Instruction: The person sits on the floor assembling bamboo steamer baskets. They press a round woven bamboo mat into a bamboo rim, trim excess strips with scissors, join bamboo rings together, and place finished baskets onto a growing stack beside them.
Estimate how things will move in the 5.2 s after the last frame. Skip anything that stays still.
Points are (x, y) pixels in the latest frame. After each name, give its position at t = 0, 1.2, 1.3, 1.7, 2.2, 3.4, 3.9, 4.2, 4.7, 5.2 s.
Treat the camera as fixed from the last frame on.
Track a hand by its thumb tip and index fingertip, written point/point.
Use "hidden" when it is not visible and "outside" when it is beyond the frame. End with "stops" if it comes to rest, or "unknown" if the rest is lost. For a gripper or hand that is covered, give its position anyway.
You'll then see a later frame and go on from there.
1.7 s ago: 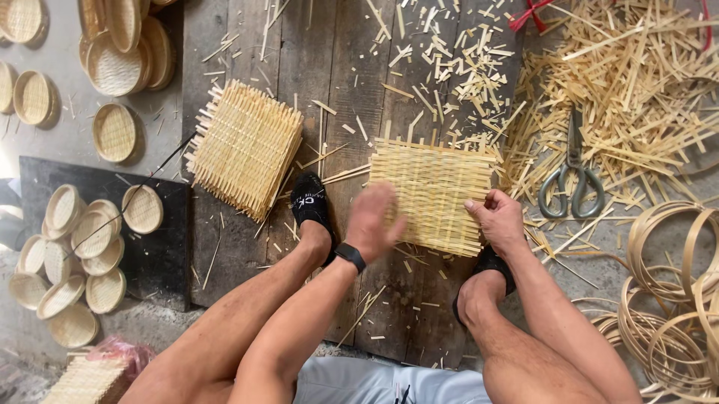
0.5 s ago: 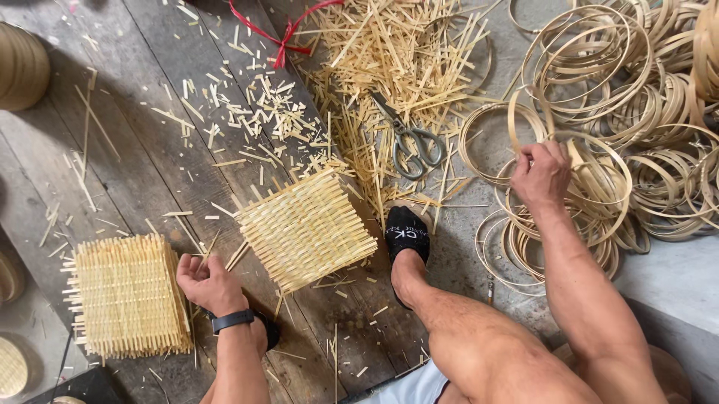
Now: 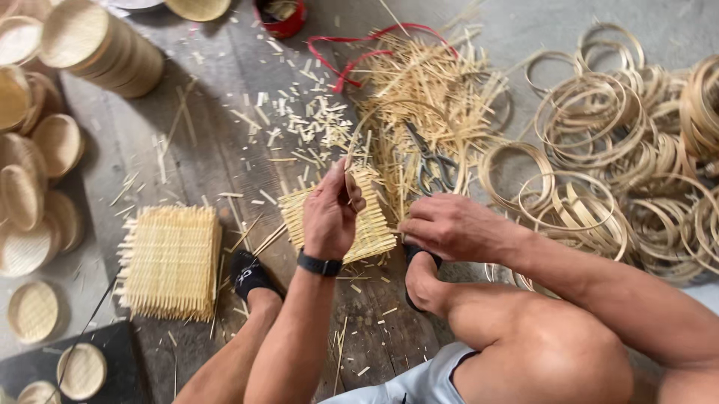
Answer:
bamboo rim ring: (407, 163) (395, 287) (397, 288) (310, 209) (329, 232) (334, 219) stops
left hand: (335, 169)/(349, 159) (297, 208)/(318, 254) (301, 206)/(320, 251) (231, 210)/(251, 217) (259, 209)/(265, 233) (299, 224)/(294, 218) (296, 226)/(291, 224) stops
right hand: (411, 244)/(404, 229) (331, 245)/(334, 240) (335, 244)/(337, 237) (376, 161)/(357, 178) (369, 174)/(354, 203) (363, 203)/(367, 193) stops

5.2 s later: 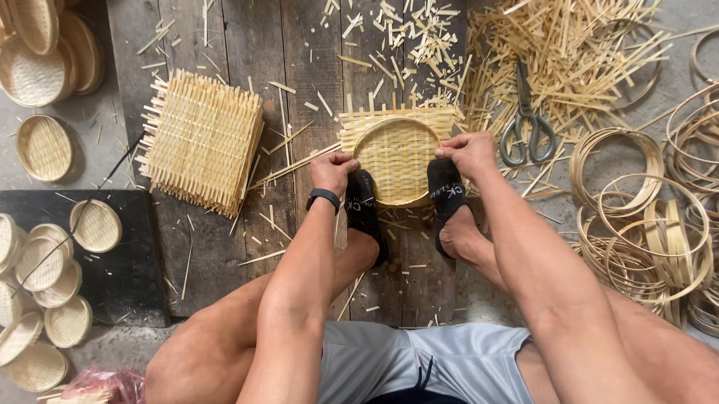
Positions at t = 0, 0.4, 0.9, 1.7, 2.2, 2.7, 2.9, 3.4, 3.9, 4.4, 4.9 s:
woven bamboo mat: (399, 160) (411, 153) (412, 154) (403, 162) (416, 161) (404, 168) (409, 165) (415, 167) (420, 168) hidden hidden
bamboo rim ring: (399, 162) (407, 159) (409, 160) (403, 163) (415, 164) (403, 170) (407, 167) (414, 168) (418, 170) (412, 175) (411, 168)
round wooden mold: hidden hidden hidden hidden (409, 161) (401, 170) (407, 167) (413, 168) (418, 170) (413, 176) (413, 168)
large metal scissors: (525, 116) (525, 116) (525, 116) (525, 116) (525, 116) (518, 121) (514, 137) (467, 157) (461, 154) stops
left hand: (355, 162)/(351, 157) (384, 127)/(381, 115) (394, 123)/(395, 112) (397, 124)/(395, 114) (403, 194)/(412, 192) (427, 184)/(384, 144) (423, 188)/(410, 137) (436, 184)/(402, 138) (422, 197)/(429, 143) (406, 205)/(437, 159) (422, 193)/(417, 139)
right hand: (438, 151)/(445, 143) (375, 211)/(373, 159) (385, 197)/(383, 176) (447, 91)/(443, 99) (550, 149)/(552, 145) (507, 155)/(533, 135) (503, 167)/(512, 160) (470, 174)/(492, 153) (480, 160)/(497, 155) (480, 155)/(488, 153) (486, 153)/(498, 154)

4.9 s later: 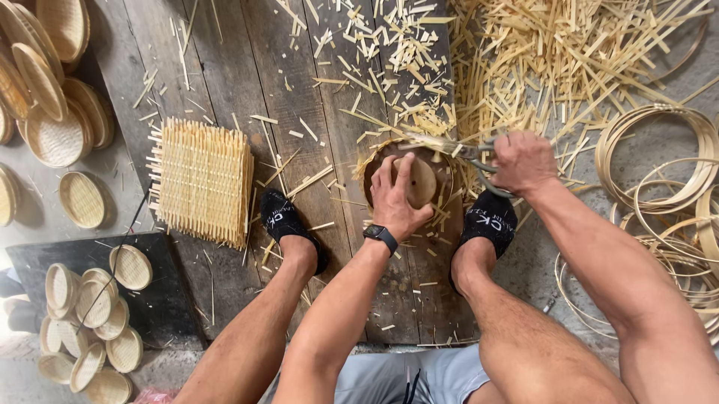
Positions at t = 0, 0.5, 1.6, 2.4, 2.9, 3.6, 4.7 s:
large metal scissors: (466, 154) (460, 156) (468, 153) (469, 155) (473, 157) (533, 110) (533, 110)
left hand: (424, 207)/(409, 154) (409, 219)/(425, 167) (425, 212)/(407, 159) (420, 218)/(430, 171) (405, 234)/(436, 190) (404, 149)/(396, 151) (377, 189)/(374, 189)
right hand: (496, 151)/(510, 151) (481, 170)/(504, 154) (497, 151)/(507, 154) (500, 153)/(511, 155) (503, 151)/(515, 155) (448, 178)/(455, 170) (455, 183)/(466, 185)

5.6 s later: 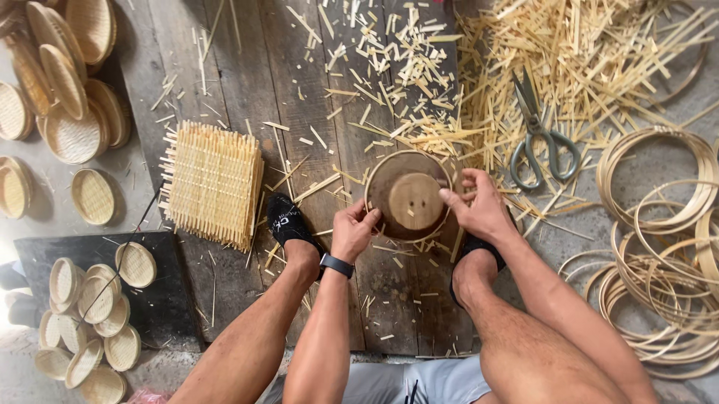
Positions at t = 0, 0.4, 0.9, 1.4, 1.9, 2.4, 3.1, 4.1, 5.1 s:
woven bamboo mat: hidden hidden hidden (436, 160) (370, 168) outside stops
bamboo rim ring: (410, 195) (408, 171) (424, 162) (438, 165) (370, 168) outside stops
round wooden mold: (411, 198) (425, 178) (441, 169) (448, 176) (473, 211) (451, 201) (399, 176) (399, 176) hidden
woven bamboo mat: hidden hidden hidden hidden hidden (208, 179) (205, 167) (212, 172) (396, 188)
left hand: (380, 209)/(381, 197) (393, 183)/(384, 163) (410, 180)/(409, 161) (413, 180)/(417, 161) (340, 170)/(338, 176) (429, 188)/(430, 194) (256, 187)/(224, 175) (157, 175)/(155, 170) (355, 195)/(349, 188)
right hand: (444, 196)/(466, 176) (418, 189)/(445, 162) (438, 176)/(452, 161) (455, 179)/(440, 172) (508, 205)/(482, 206) (479, 194)/(452, 197) (457, 191)/(451, 189) (454, 192)/(446, 189) (441, 181)/(446, 172)

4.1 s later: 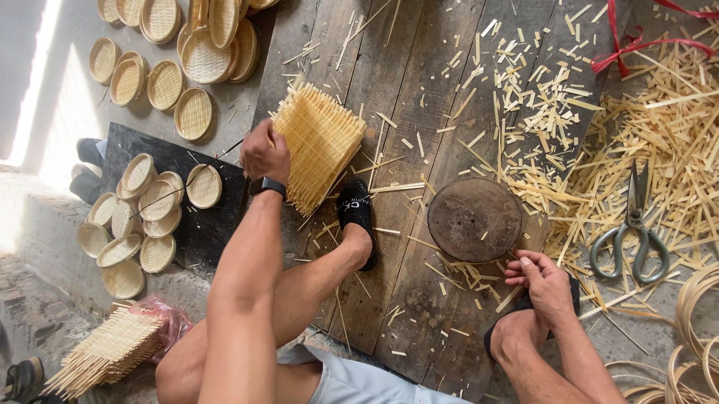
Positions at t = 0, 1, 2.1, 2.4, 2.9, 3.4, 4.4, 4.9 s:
woven bamboo mat: (316, 146) (478, 231) stops
bamboo rim ring: hidden hidden (637, 334) (596, 374) (534, 391) (518, 244) (478, 225) (477, 230)
left hand: (272, 129)/(273, 124) (427, 220)/(422, 211) (572, 280)/(593, 258) (545, 272)/(558, 283) (505, 220)/(483, 282) (436, 175)/(445, 197) (437, 196)/(435, 191) (434, 213)/(430, 207)
right hand: (525, 259)/(516, 252) (518, 243)/(525, 236) outside (608, 326)/(635, 304) (509, 297)/(524, 307) (674, 251)/(614, 253) (526, 230)/(537, 222) (525, 234)/(534, 227)

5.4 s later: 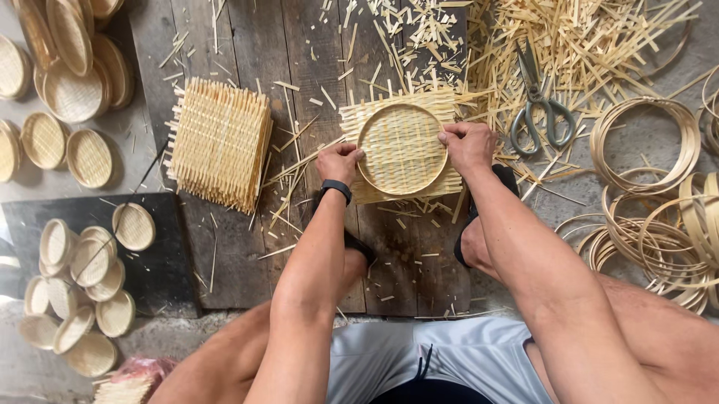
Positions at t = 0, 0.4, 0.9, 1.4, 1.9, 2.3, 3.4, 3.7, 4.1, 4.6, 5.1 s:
round wooden mold: hidden hidden hidden hidden hidden hidden (397, 156) (397, 150) (410, 147) (411, 151) (414, 153)
large metal scissors: (536, 100) (536, 100) (536, 100) (536, 100) (536, 100) (536, 100) (536, 100) (531, 113) (498, 144) (472, 134) (479, 136)
woven bamboo mat: (401, 148) (401, 148) (401, 148) (414, 132) (412, 139) (407, 150) (402, 153) (399, 145) (412, 141) (413, 144) (415, 147)
bamboo rim ring: (401, 149) (404, 149) (407, 150) (416, 143) (413, 151) (410, 158) (399, 157) (397, 151) (410, 147) (411, 150) (414, 152)
left hand: (361, 150)/(354, 147) (364, 149)/(358, 145) (365, 149)/(361, 145) (396, 105)/(397, 100) (394, 109)/(396, 107) (393, 107)/(393, 116) (410, 187)/(398, 164) (429, 156)/(392, 120) (432, 175)/(435, 124) (434, 174)/(410, 126) (427, 183)/(423, 131)
right hand: (441, 135)/(446, 128) (444, 134)/(449, 126) (447, 134)/(452, 124) (387, 204)/(378, 150) (392, 147)/(394, 121) (406, 108)/(409, 119) (527, 142)/(554, 119) (522, 152)/(538, 139) (505, 168)/(525, 150) (499, 146)/(506, 138) (498, 141)/(508, 138)

